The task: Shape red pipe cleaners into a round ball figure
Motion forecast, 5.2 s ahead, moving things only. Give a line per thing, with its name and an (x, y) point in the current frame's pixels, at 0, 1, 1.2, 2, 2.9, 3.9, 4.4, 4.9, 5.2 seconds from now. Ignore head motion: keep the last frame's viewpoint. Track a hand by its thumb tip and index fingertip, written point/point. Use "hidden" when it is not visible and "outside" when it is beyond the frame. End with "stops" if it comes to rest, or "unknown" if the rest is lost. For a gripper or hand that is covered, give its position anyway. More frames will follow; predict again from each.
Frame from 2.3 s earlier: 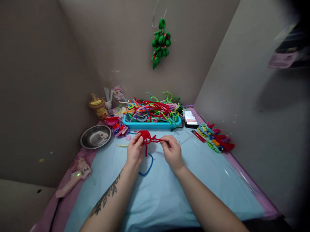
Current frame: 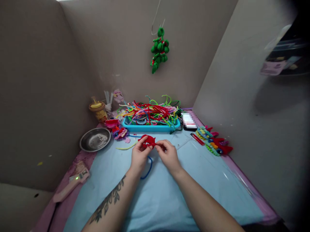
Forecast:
left hand: (152, 146)/(147, 136) (153, 147)/(149, 137) (154, 148)/(150, 137) (153, 147)/(148, 137) (153, 147)/(149, 137) (153, 147)/(147, 140) (154, 150)/(154, 144) (155, 152)/(157, 146) (147, 144)/(141, 135)
right hand: (157, 146)/(155, 145) (157, 146)/(156, 142) (157, 147)/(154, 146) (157, 145)/(155, 146) (158, 147)/(155, 144) (156, 148)/(153, 149) (157, 148)/(152, 146) (169, 139)/(166, 137) (167, 139)/(165, 138)

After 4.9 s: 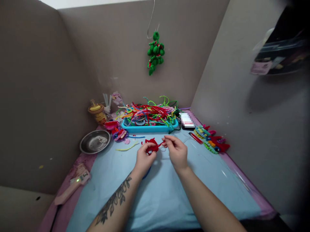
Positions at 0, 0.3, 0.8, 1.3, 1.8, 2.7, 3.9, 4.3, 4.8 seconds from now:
red pipe cleaner ball figure: (152, 144) (144, 139) (145, 139) (148, 141) (148, 142) (149, 141) stops
left hand: (154, 152)/(156, 146) (145, 144)/(140, 136) (143, 142)/(139, 137) (145, 142)/(142, 136) (147, 144)/(143, 137) (149, 145)/(144, 137) (152, 147)/(148, 137) stops
right hand: (167, 139)/(164, 137) (165, 139)/(163, 138) (163, 139)/(161, 138) (158, 145)/(155, 140) (155, 146)/(153, 144) stops

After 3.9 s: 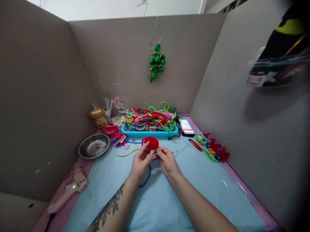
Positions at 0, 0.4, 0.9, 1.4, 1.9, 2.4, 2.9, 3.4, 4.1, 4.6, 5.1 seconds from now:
red pipe cleaner ball figure: (151, 144) (151, 145) (150, 145) (147, 145) (145, 145) (144, 146) (148, 147) stops
left hand: (152, 154)/(149, 142) (150, 152)/(149, 143) (150, 152)/(149, 144) (147, 149)/(144, 142) (145, 148)/(142, 143) (144, 148)/(141, 143) (146, 149)/(144, 144) (150, 152)/(146, 142) (153, 156)/(153, 148) (150, 157)/(151, 145) (152, 154)/(148, 144)
right hand: (157, 149)/(157, 151) (155, 150)/(155, 152) (155, 150)/(155, 152) (155, 150)/(154, 150) (156, 152)/(154, 153) (159, 152)/(156, 153) (161, 149)/(159, 148) (155, 151)/(156, 150) (154, 155)/(151, 154) (153, 162)/(148, 162) (156, 152)/(154, 153)

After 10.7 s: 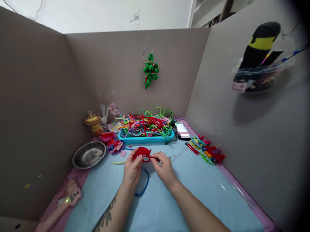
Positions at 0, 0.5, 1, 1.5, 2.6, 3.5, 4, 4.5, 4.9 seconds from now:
left hand: (142, 155)/(138, 148) (142, 156)/(140, 149) (146, 158)/(141, 147) (145, 156)/(141, 150) (150, 158)/(134, 146) (148, 158)/(136, 146) (146, 156)/(137, 146) (147, 157)/(138, 148) (150, 160)/(140, 147)

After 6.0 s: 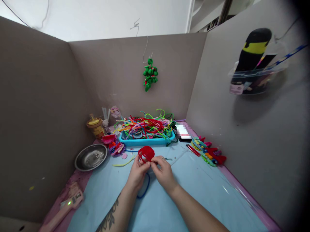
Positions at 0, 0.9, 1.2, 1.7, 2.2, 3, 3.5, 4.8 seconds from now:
left hand: (151, 162)/(146, 150) (150, 163)/(149, 156) (149, 161)/(147, 153) (150, 161)/(148, 152) (151, 162)/(147, 153) (150, 162)/(150, 157) (149, 160)/(145, 154) (153, 166)/(144, 151)

